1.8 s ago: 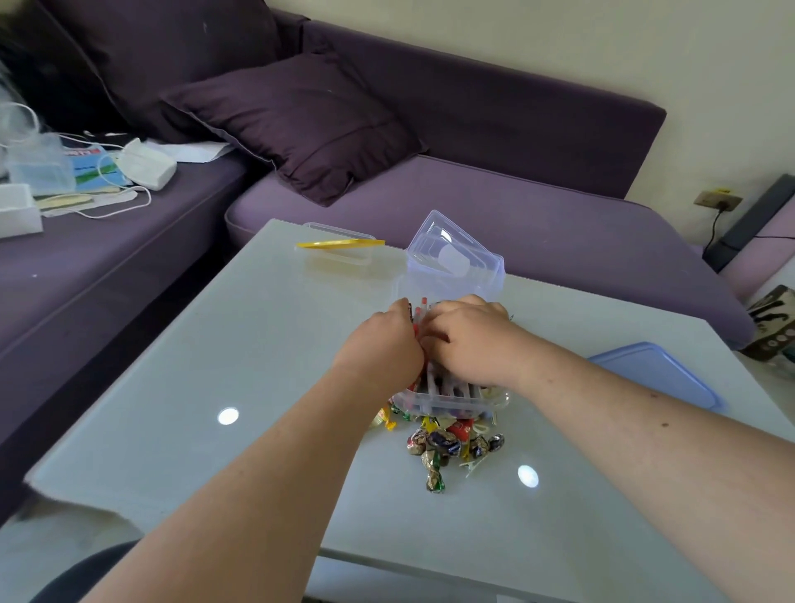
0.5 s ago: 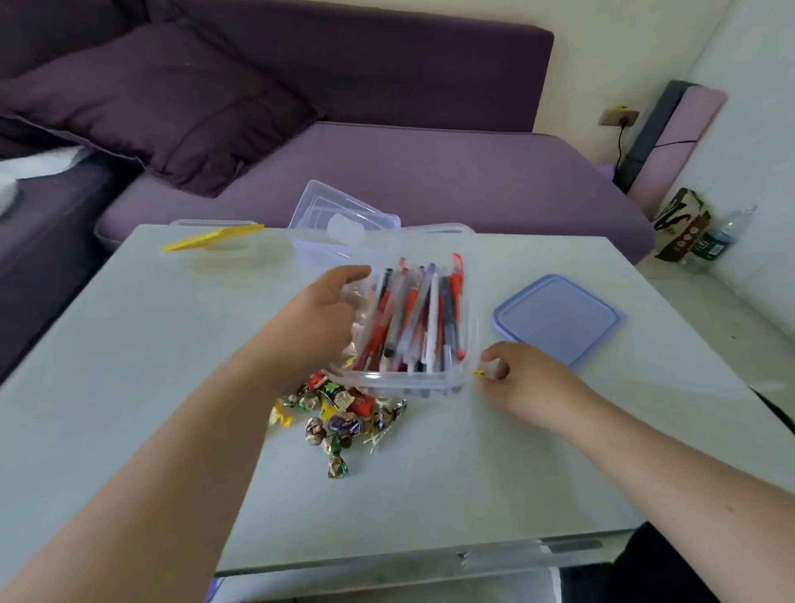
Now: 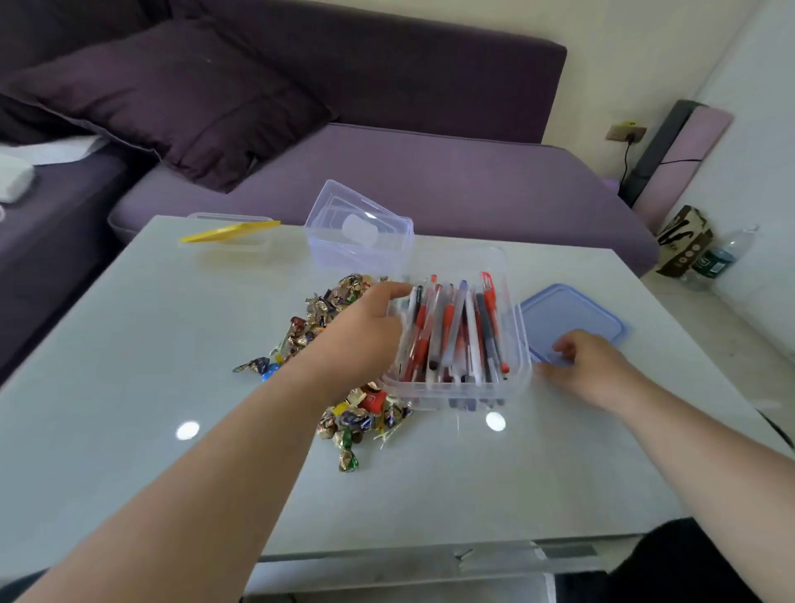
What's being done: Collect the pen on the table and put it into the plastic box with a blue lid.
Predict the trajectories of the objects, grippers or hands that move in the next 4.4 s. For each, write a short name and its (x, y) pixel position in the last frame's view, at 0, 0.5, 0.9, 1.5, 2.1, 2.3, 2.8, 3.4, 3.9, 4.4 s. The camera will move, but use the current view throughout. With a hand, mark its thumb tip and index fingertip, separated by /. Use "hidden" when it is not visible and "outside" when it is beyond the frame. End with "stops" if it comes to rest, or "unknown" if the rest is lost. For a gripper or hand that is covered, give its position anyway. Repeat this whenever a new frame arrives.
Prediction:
clear plastic box of pens: (456, 333) (539, 425) (605, 449) (654, 429) (667, 428) (667, 428) (667, 428) (667, 428) (667, 428) (624, 406)
blue plastic lid: (568, 323) (628, 349) (639, 336) (746, 315) (603, 337) (574, 356) (566, 360) (569, 373) (558, 369) (550, 361)
left hand: (384, 329)/(418, 291) (463, 390)/(477, 352) (485, 436)/(462, 383) (497, 395)/(492, 351) (492, 335)/(473, 332) (507, 369)/(460, 359) (523, 375)/(486, 355) (532, 404)/(460, 355) (510, 390)/(482, 334) (530, 369)/(503, 327)
right hand: (535, 371)/(554, 356) (582, 372)/(591, 361) (661, 348)/(650, 344) outside (688, 337)/(670, 315) (644, 332)/(621, 316) (644, 342)/(622, 351) (653, 363)/(624, 350) (637, 360)/(608, 329) (581, 369)/(578, 329)

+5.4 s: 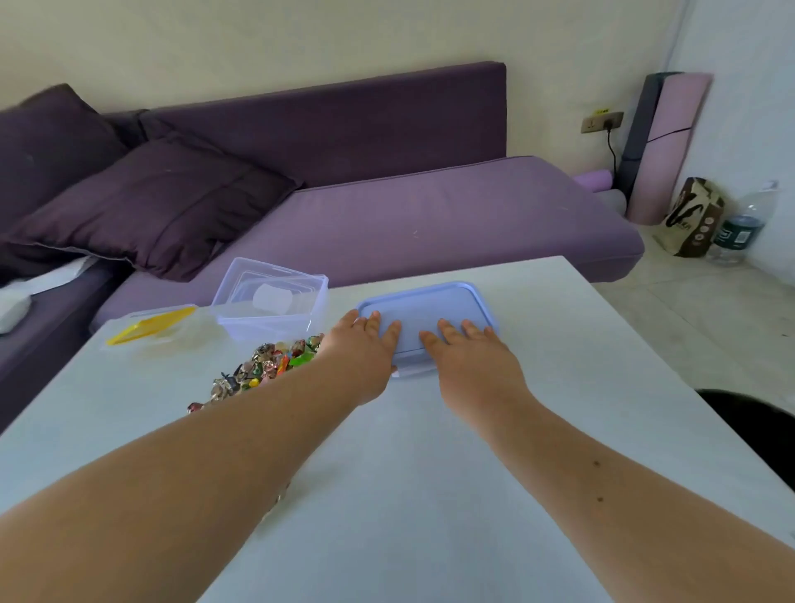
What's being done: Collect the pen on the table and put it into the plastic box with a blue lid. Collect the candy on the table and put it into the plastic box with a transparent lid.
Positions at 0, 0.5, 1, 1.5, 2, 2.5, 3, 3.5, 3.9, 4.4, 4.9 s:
clear plastic box of pens: (425, 342) (404, 288) (392, 280) (400, 283) stops
blue plastic lid: (425, 317) (406, 272) (394, 262) stops
clear box with lilac handles: (271, 313) (271, 313) (271, 313) (271, 313) (268, 315) (188, 333) (18, 507) outside outside (5, 557) outside
transparent lid with white label: (272, 297) (272, 297) (272, 297) (272, 297) (272, 297) (191, 305) (29, 484) outside (243, 421) (324, 511) (231, 551)
left hand: (395, 358)/(397, 313) (380, 302)/(384, 269) (357, 293)/(354, 260) (153, 381)/(169, 367) (134, 398)/(153, 390) (39, 361)/(101, 352) outside/(11, 457) outside outside outside outside
right hand: (446, 357)/(426, 321) (413, 302)/(406, 272) (409, 294)/(396, 261) (297, 329)/(293, 307) (312, 325)/(298, 326) (250, 343)/(237, 345) (79, 478)/(109, 460) outside (301, 391)/(302, 403) (337, 451)/(367, 413) outside/(46, 572)

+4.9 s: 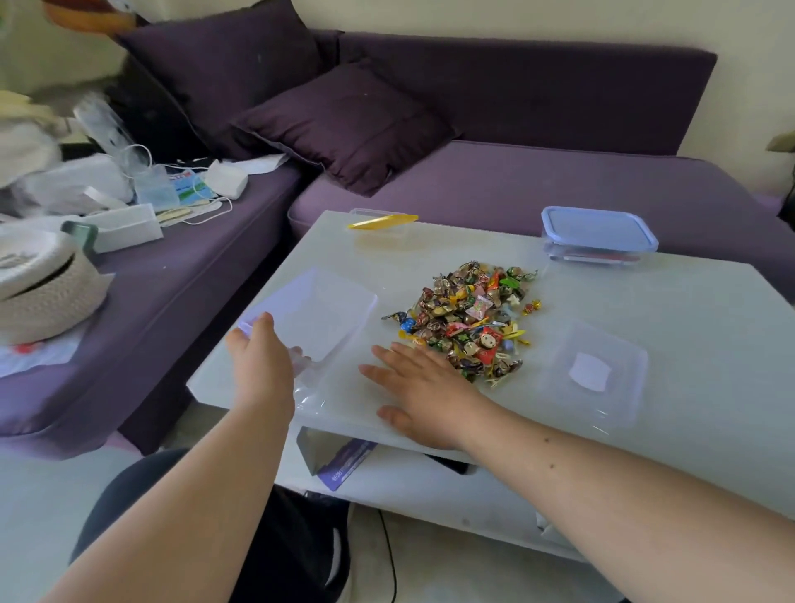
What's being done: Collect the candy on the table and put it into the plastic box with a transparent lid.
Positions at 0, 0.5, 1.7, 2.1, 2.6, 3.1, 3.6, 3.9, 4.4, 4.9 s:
clear box with lilac handles: (308, 326) (341, 310) (426, 341) stops
red candy packet with cartoon face: (487, 343) (524, 333) hidden (524, 328) stops
left hand: (263, 321)/(258, 321) (295, 297)/(298, 295) (373, 305)/(381, 303) (393, 286)/(397, 274) (476, 303)/(490, 299) (500, 312)/(511, 315) (506, 277)/(503, 308) (471, 276)/(480, 296) (458, 279)/(459, 299) (437, 304)/(443, 314)
right hand: (380, 405)/(365, 360) (426, 337)/(434, 303) (504, 364)/(508, 348) (516, 364)/(526, 337) (546, 333)/(545, 329) (523, 349)/(530, 345) (522, 299)/(531, 286) (521, 348)/(517, 326) (513, 320)/(513, 325) (507, 295)/(505, 300)

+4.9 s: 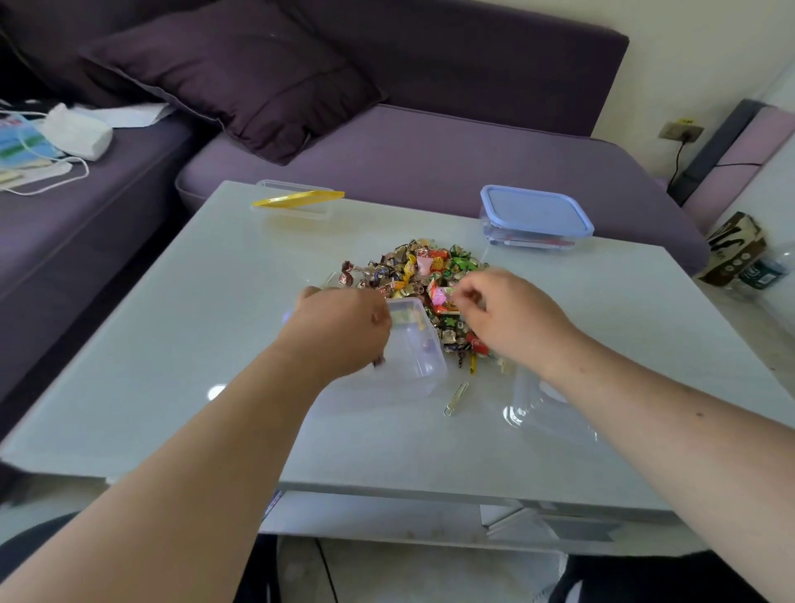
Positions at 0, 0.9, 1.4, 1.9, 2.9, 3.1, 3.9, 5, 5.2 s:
clear box with lilac handles: (366, 354) (366, 354) (366, 354) (366, 354) (366, 354) (366, 354) (319, 354) (335, 362) (335, 362)
light green candy packet: (405, 318) (405, 318) (405, 318) (405, 318) (405, 318) (405, 318) (364, 317) (298, 262) (306, 289)
gold foil candy with dark twist: hidden hidden (370, 323) (346, 339) stops
left hand: (375, 309)/(382, 320) (376, 337)/(403, 340) (363, 327)/(383, 307) (322, 330)/(338, 293) (316, 286)/(321, 277) (316, 257)/(335, 258) (244, 321)/(275, 306) (313, 265)/(322, 270) (337, 291)/(344, 295)
right hand: (457, 295)/(455, 301) (444, 350)/(450, 320) (445, 341)/(444, 329) (434, 272)/(432, 277) (427, 307)/(428, 297) (382, 268)/(385, 261) (398, 320)/(384, 313) (377, 258)/(386, 255) (419, 244)/(421, 255)

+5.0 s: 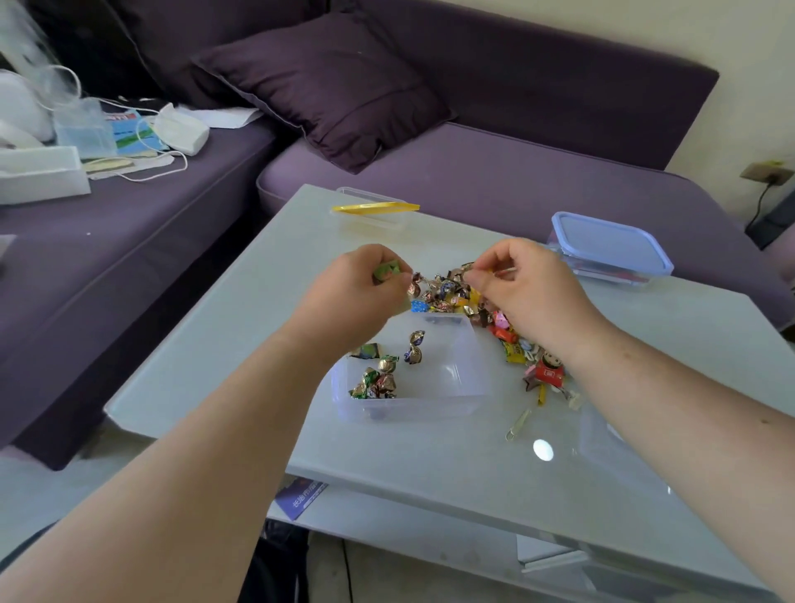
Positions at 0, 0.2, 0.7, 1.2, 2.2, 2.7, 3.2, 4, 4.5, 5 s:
clear box with lilac handles: (407, 368) (407, 368) (407, 368) (407, 368) (407, 368) (407, 368) (432, 378) (496, 383) stops
red candy packet with cartoon face: (547, 369) (547, 369) (566, 365) (625, 344) (608, 352) (480, 411) stops
light green candy packet: (388, 270) (415, 298) (477, 361) stops
yellow candy packet: hidden hidden (551, 354) (516, 324) (455, 274) (376, 396) stops
pink wrapped candy: hidden hidden (498, 320) (498, 320) (498, 320) (498, 320) (498, 320) (498, 324) (493, 292) hidden
silvery clear candy packet: hidden hidden (525, 311) (525, 311) (525, 311) (525, 311) (525, 311) (562, 312) (585, 313) (577, 281)
left hand: (401, 274)/(409, 280) (420, 302)/(424, 306) (541, 364)/(543, 369) (500, 338)/(531, 334) (496, 282)/(495, 278) (351, 333)/(370, 305) (338, 344)/(393, 323) (491, 313)/(507, 325) (501, 299)/(484, 307) (589, 257)/(607, 289)
right hand: (461, 274)/(471, 272) (504, 265)/(503, 275) (562, 372)/(560, 336) (614, 338)/(607, 334) (614, 348)/(608, 345) (508, 364)/(496, 359) (531, 416)/(532, 406) (570, 333)/(547, 320) (585, 312)/(584, 308) (582, 280)/(582, 279)

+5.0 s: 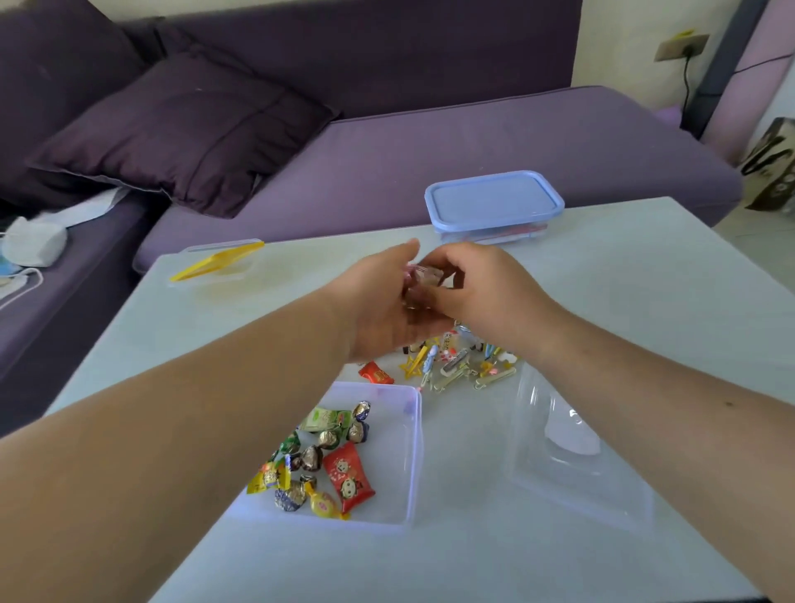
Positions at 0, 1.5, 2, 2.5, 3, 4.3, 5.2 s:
pink wrapped candy: hidden (308, 325) (318, 315) (328, 305) (341, 311) (294, 318) (260, 323)
left hand: (418, 247)/(451, 277) (294, 297)/(324, 303) (324, 320)/(329, 300) (331, 320)/(336, 300) (342, 298)/(357, 303) (295, 305)/(306, 309) (281, 352)/(295, 332)
right hand: (408, 282)/(417, 277) (349, 307)/(336, 296) (470, 304)/(450, 289) (425, 354)/(432, 333) (372, 291)/(370, 273) (415, 340)/(408, 313) (425, 324)/(420, 319)

